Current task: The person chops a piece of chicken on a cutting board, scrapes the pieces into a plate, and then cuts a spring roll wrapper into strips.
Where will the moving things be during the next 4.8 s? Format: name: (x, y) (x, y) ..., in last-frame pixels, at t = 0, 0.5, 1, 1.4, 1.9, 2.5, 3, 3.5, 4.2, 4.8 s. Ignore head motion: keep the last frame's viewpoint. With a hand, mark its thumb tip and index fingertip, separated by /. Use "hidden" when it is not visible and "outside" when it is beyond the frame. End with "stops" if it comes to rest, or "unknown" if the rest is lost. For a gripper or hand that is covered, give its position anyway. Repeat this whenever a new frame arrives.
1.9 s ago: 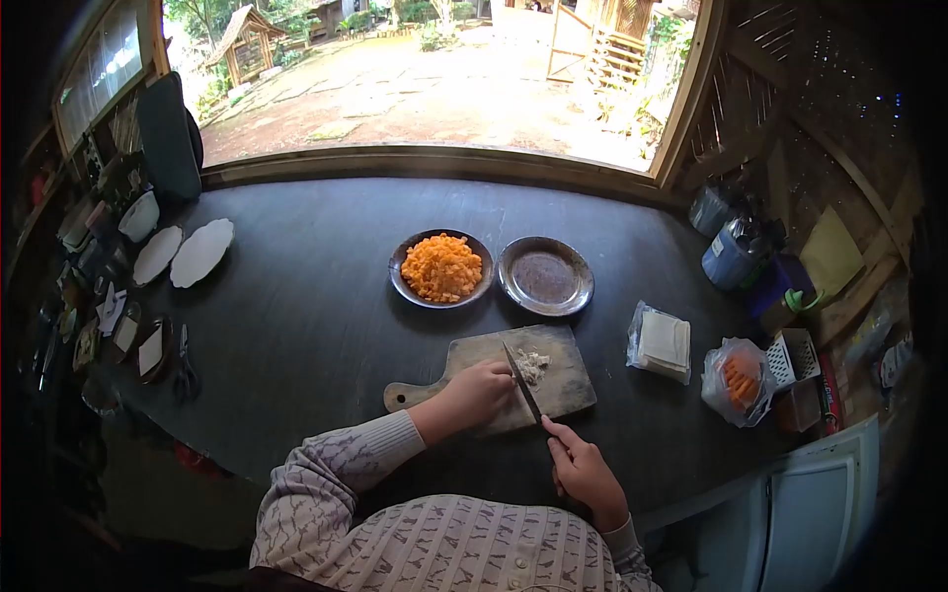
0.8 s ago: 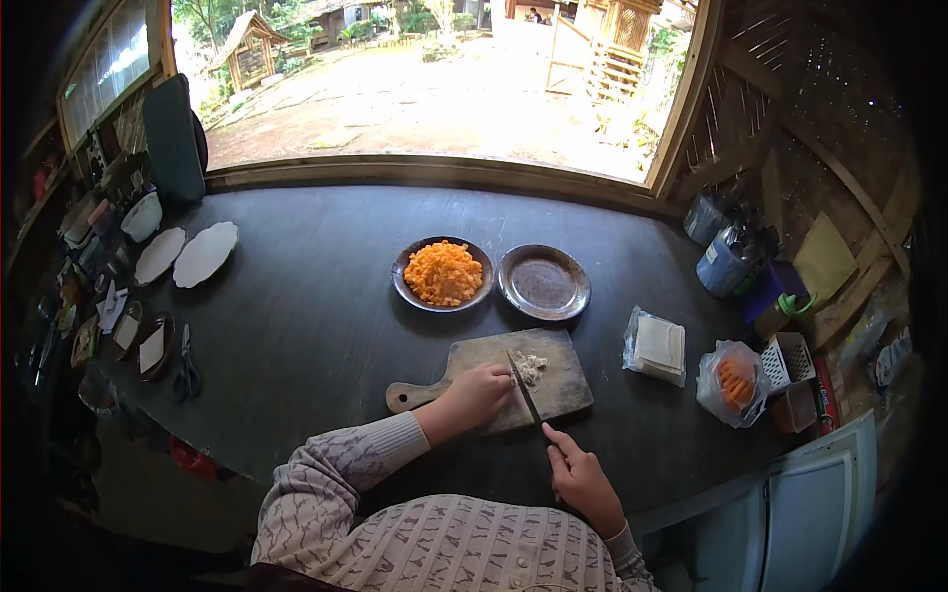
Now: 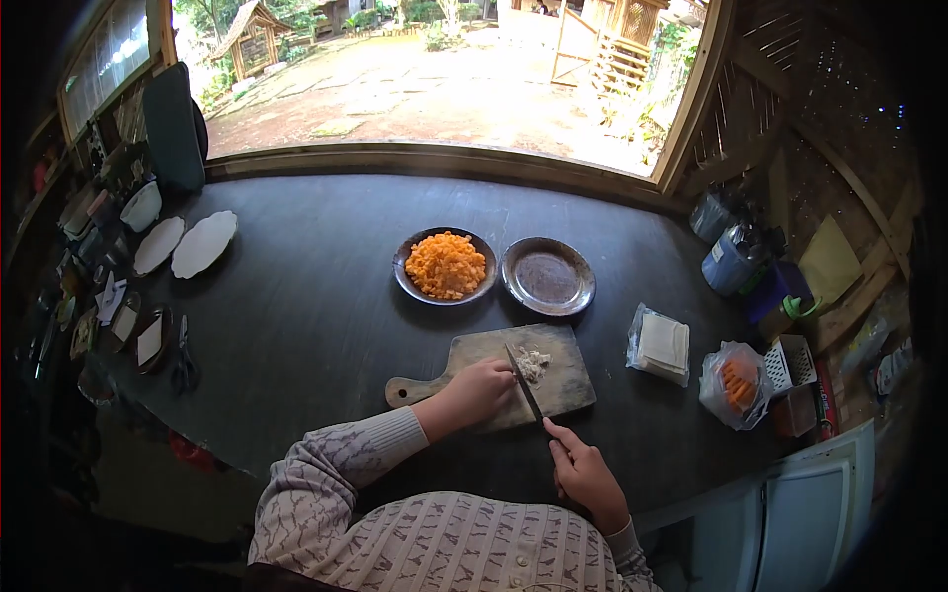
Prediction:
right hand: (552, 442)/(544, 422) (545, 430)/(536, 411) (545, 425)/(540, 403) (544, 429)/(539, 409) (546, 431)/(539, 411) (537, 416)/(530, 396) (548, 437)/(542, 415) (535, 421)/(528, 403) (545, 433)/(538, 413) (538, 418)/(530, 399)

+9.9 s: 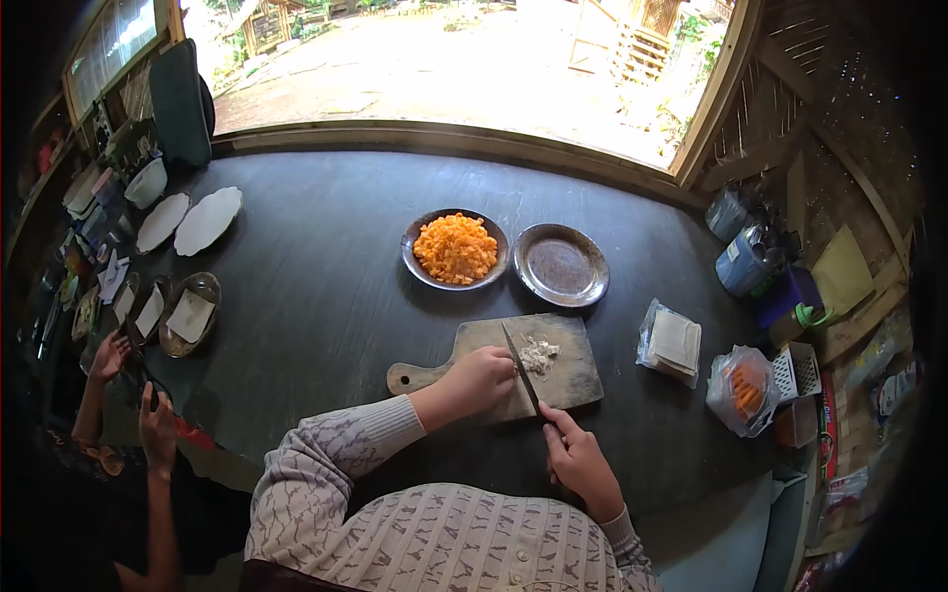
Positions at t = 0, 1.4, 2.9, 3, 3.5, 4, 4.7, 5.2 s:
right hand: (545, 426)/(539, 406) (558, 441)/(550, 419) (547, 425)/(540, 405) (549, 428)/(541, 407) (548, 431)/(540, 410) (539, 418)/(533, 398) (542, 423)/(536, 401) (539, 416)/(533, 393)

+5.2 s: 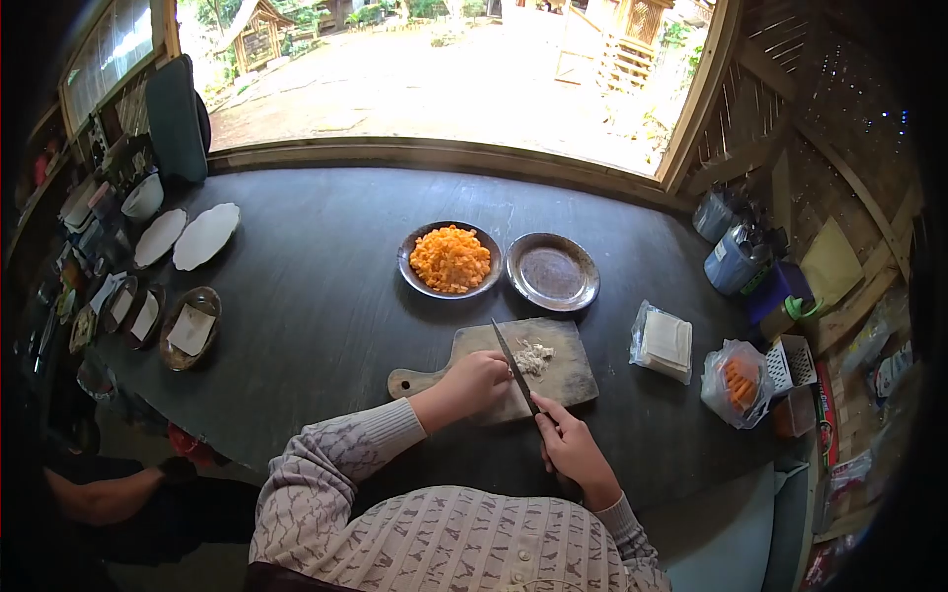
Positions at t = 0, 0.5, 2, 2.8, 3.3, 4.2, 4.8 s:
dark kitchen knife: (524, 389) (520, 386) (519, 388) (525, 397) (519, 383) (550, 377) (559, 371)
left hand: (508, 381)/(509, 375) (507, 380)/(506, 376) (505, 382)/(505, 376) (505, 381)/(505, 375) (506, 384)/(503, 377) (537, 380)/(536, 367) (543, 376)/(540, 365)
right hand: (538, 415)/(530, 394) (534, 414)/(527, 395) (533, 417)/(527, 397) (541, 425)/(531, 406) (533, 408)/(525, 390) (568, 403)/(559, 377) (571, 398)/(566, 366)

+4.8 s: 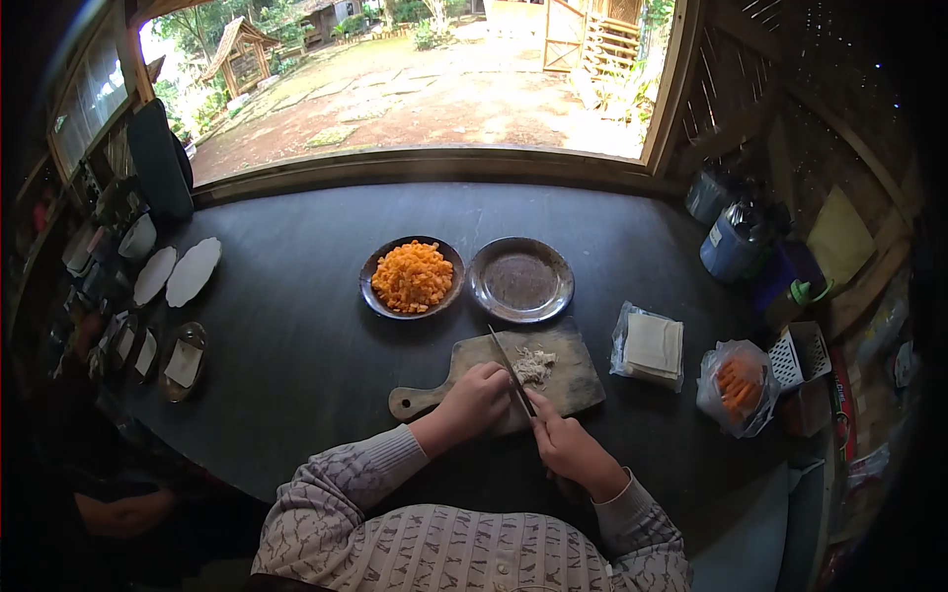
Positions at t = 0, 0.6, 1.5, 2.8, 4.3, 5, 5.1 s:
left hand: (507, 395)/(503, 383) (496, 384)/(492, 374) (493, 388)/(490, 381) (492, 384)/(492, 379) (491, 381)/(490, 376) unknown
right hand: (535, 418)/(530, 384) (531, 428)/(524, 399) (533, 428)/(525, 399) (537, 430)/(526, 403) (545, 434)/(534, 410) (543, 435)/(531, 413) (537, 434)/(526, 411)

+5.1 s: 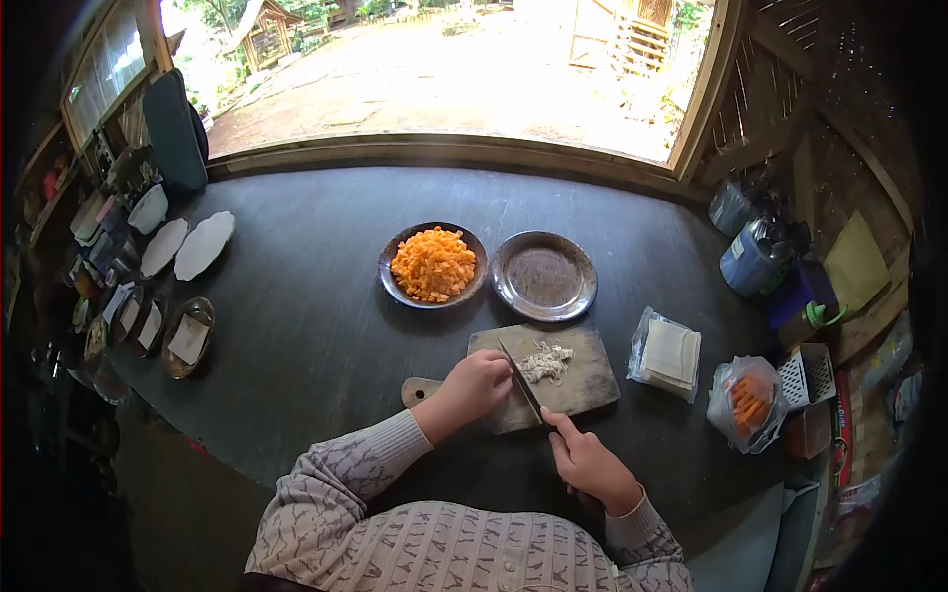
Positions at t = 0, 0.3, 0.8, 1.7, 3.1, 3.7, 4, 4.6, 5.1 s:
dark kitchen knife: (533, 403) (528, 395) (532, 398) (533, 395) (527, 395) (528, 398) (518, 387) (531, 398) (537, 410)
right hand: (552, 436)/(542, 411) (548, 425)/(539, 403) (555, 431)/(543, 405) (551, 423)/(541, 399) (547, 421)/(536, 395) (548, 422)/(535, 401) (537, 412)/(527, 391) (555, 425)/(543, 401) (560, 436)/(546, 414)

